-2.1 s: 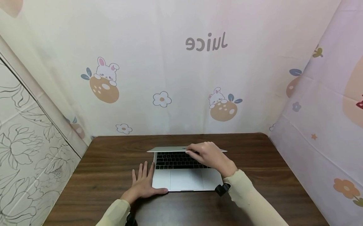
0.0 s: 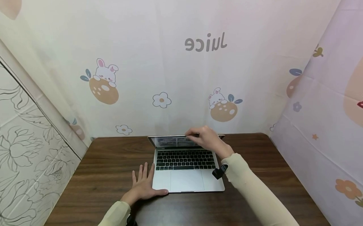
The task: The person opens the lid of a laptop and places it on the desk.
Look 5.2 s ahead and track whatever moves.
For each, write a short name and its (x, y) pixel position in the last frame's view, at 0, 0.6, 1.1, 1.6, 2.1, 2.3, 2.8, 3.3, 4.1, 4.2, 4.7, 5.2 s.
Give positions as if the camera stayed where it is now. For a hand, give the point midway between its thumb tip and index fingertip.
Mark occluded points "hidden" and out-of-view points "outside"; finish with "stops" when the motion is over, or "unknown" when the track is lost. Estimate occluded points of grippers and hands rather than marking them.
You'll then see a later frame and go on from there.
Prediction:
right hand: (192, 138) (191, 134) (191, 131) (190, 129) (190, 127) (190, 125) (189, 124) (189, 122) (188, 117) stops

